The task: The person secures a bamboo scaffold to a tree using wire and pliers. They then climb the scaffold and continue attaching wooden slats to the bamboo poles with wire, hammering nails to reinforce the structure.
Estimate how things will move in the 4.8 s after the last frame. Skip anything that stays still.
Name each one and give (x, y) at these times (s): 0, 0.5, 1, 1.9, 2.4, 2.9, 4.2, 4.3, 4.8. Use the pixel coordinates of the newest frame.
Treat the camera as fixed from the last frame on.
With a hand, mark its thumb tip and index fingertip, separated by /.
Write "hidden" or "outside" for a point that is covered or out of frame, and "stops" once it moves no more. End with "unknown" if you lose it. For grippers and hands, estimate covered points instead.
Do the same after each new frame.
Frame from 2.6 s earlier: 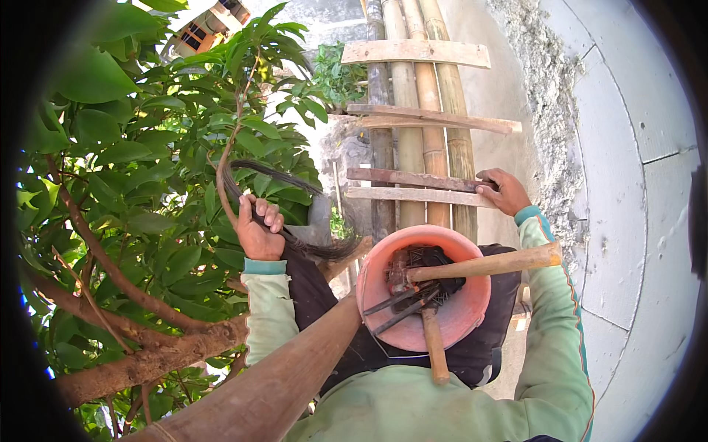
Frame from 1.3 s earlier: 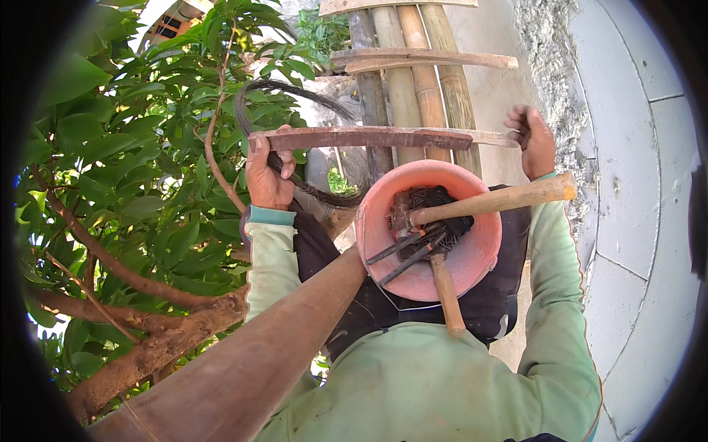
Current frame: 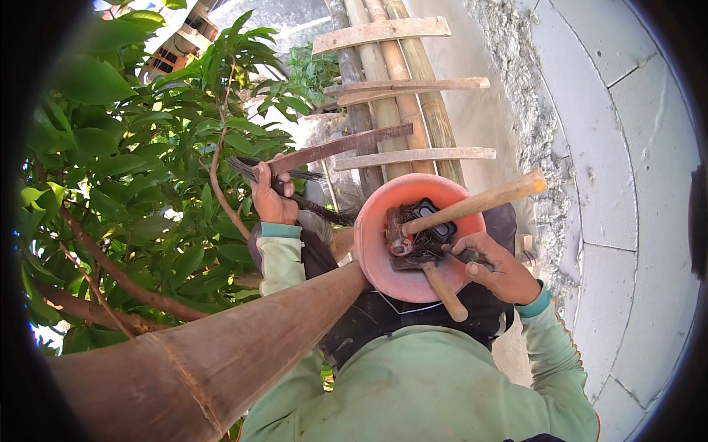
bundle of black tie wire: (271, 186) (275, 181) (271, 179) (264, 167) (264, 165) (262, 166) (254, 161) (252, 158) (279, 188)
dark reddish wooden slat: (337, 147) (338, 147) (336, 147) (341, 151) (330, 158) (331, 164) (333, 161) (330, 160) (345, 155)
black and orange pliers: (456, 253) (449, 260) (476, 235) (392, 130) (358, 136) (347, 151) (353, 152) (367, 148) (502, 87)
left hand: (260, 164)/(264, 167) (263, 160)/(268, 157) (269, 160)/(270, 159) (284, 166)/(281, 159) (293, 171)/(288, 165) (298, 166)/(283, 169) (292, 172)/(277, 172) (288, 170)/(273, 171) (278, 170)/(280, 173)
right hand: (467, 277)/(459, 251) (461, 285)/(452, 264) (517, 317)/(504, 238) (420, 128)/(417, 117) (384, 132)/(391, 123) (382, 132)/(394, 130) (387, 143)/(395, 134) (387, 143)/(396, 136) (512, 85)/(517, 77)

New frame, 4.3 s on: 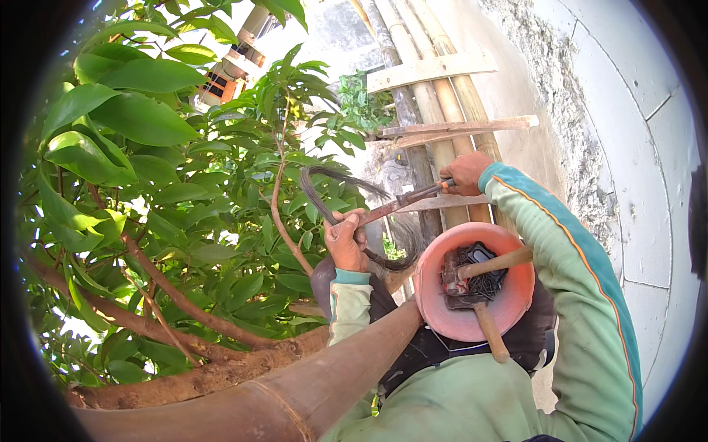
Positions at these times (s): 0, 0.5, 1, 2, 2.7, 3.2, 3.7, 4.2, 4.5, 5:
bundle of black tie wire: (319, 202) (344, 229) (342, 242) (354, 236) (350, 233) (332, 227) (173, 212) (274, 229) (304, 321) (287, 239)
dark reddish wooden slat: (393, 206) (406, 199) (413, 198) (440, 167) (453, 174) (460, 177) (460, 180) (460, 180) (460, 180) hidden
black and orange pliers: (426, 191) (549, 127) (561, 249) (498, 298) stops
left hand: (353, 215)/(339, 214) (343, 213)/(345, 216) (322, 218)/(340, 219) (328, 211)/(343, 216) (332, 215)/(345, 218) (320, 222)/(331, 220) (204, 238)/(216, 236) (295, 329)/(303, 319) (303, 332)/(317, 315) (358, 304)/(366, 303)
right hand: (445, 189)/(452, 180) (557, 126)/(561, 117) (597, 247)/(599, 246) (485, 171)/(488, 159) (461, 175)/(454, 172) (426, 190)/(425, 163) (512, 261)/(507, 230) (524, 263)/(517, 238) (482, 282)/(465, 262) (322, 247)/(337, 247)

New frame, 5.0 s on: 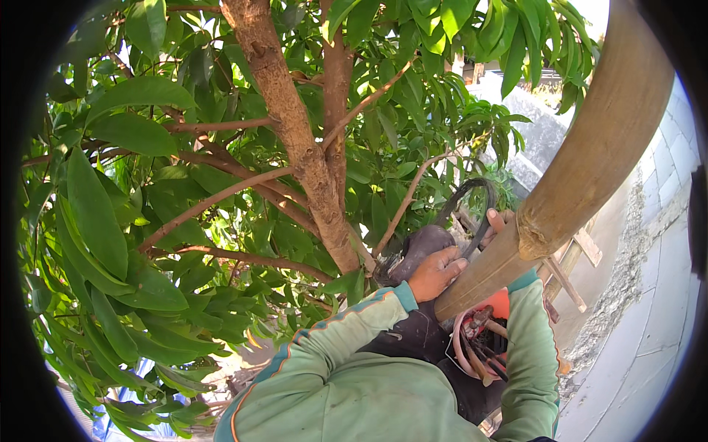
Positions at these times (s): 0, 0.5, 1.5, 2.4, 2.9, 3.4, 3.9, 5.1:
bundle of black tie wire: (485, 190) (467, 181) (274, 133) (544, 85) outside (357, 339) (260, 148) (347, 171)
left hand: (466, 261)/(461, 268) (453, 259)/(448, 250) (221, 201)/(214, 196) unknown
right hand: (491, 216)/(491, 226) (483, 192)/(483, 193) (437, 225)/(426, 207) (485, 159)/(473, 164) (442, 135)/(438, 138) (432, 167)/(435, 166) (403, 190)/(404, 191) (572, 167)/(569, 193)

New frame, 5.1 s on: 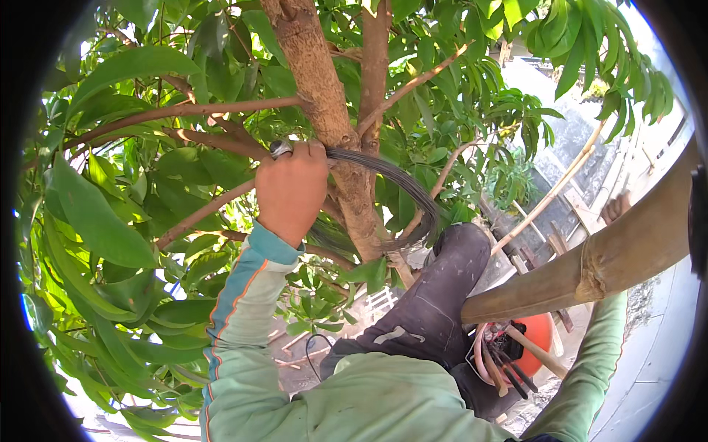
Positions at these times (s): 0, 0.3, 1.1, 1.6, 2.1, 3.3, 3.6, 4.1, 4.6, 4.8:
bundle of black tie wire: (387, 170) (382, 176) (411, 187) stops
single thin wire strand: hidden hidden (662, 245) (629, 255) (601, 264) (618, 235) (616, 214) (580, 212) (604, 272) (580, 265)
left hand: (320, 164)/(308, 155) (308, 172)/(300, 161) (534, 262)/(529, 278) (554, 243)/(565, 246) (542, 285)/(555, 289) (615, 242)/(604, 261) (610, 211)/(613, 220) (546, 127)/(553, 127) (548, 140)/(555, 143) (542, 127)/(549, 130)
right hand: (608, 181)/(602, 207) (670, 257)/(660, 266) (640, 269)/(625, 266) (626, 276)/(615, 272) (617, 256)/(609, 250) (626, 241)/(619, 235) (626, 243)/(611, 233) (621, 328)/(614, 307) (619, 328)/(612, 310) (605, 345)/(591, 340)

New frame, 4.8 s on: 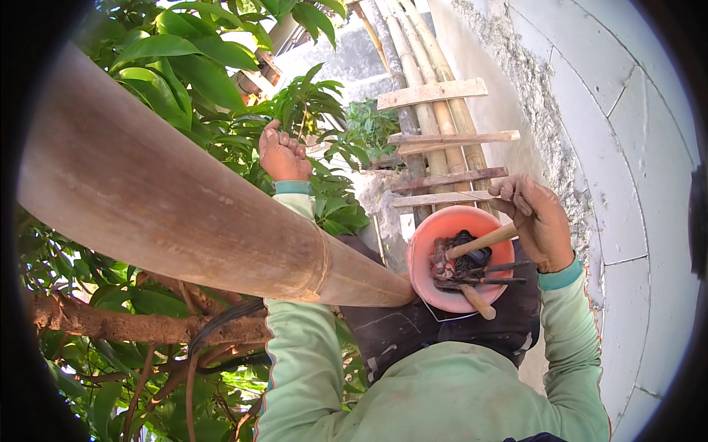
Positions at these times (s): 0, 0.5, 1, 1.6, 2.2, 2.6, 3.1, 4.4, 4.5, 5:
single thin wire strand: (409, 166) (439, 176) (425, 173) (466, 125) (459, 157) (453, 161) (443, 166) (426, 163) (428, 162) (391, 186)
left hand: (268, 129)/(276, 121) (290, 117)/(299, 111) (322, 119)/(334, 115) (412, 132)/(427, 133) (419, 147)/(436, 154) (409, 141)/(416, 148) (408, 148)/(415, 154) (400, 144)/(407, 146) (401, 141)/(407, 143) (340, 123)/(349, 125)
right hand: (526, 176)/(507, 192) (527, 202)/(531, 208) (516, 216)/(509, 207) (470, 114)/(463, 100) (442, 134)/(441, 131) (433, 137)/(431, 130) (423, 146)/(420, 148) (423, 146)/(419, 140) (419, 141)/(417, 134) (413, 159)/(406, 165)

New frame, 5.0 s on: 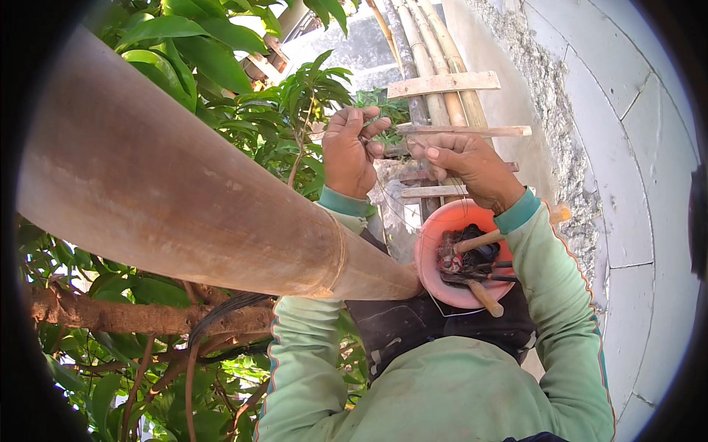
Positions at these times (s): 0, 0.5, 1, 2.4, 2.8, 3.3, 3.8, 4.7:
black and orange pliers: (487, 271) (487, 271) (487, 271) (487, 271) (487, 271) (487, 271) (487, 271) (495, 157)
pink plastic tool bucket: (467, 254) (467, 254) (467, 254) (467, 254) (467, 254) (467, 254) (467, 254) (456, 178)
single thin wire strand: (398, 177) (375, 172) (373, 181) (439, 115) (488, 176) (467, 202) (531, 207) hidden
left hand: (346, 110)/(355, 112) (294, 109)/(288, 118) (273, 101)/(278, 110) (357, 68)/(373, 66) (421, 174)/(418, 153) (411, 197)/(399, 194) (430, 212)/(416, 202) (409, 192)/(411, 167)
right hand: (422, 149)/(414, 155) (458, 171)/(437, 183) (428, 206)/(416, 209) (472, 133)/(466, 136) (559, 157)/(562, 168) (531, 191)/(531, 194) (545, 193)/(548, 193) (551, 204)/(548, 205)

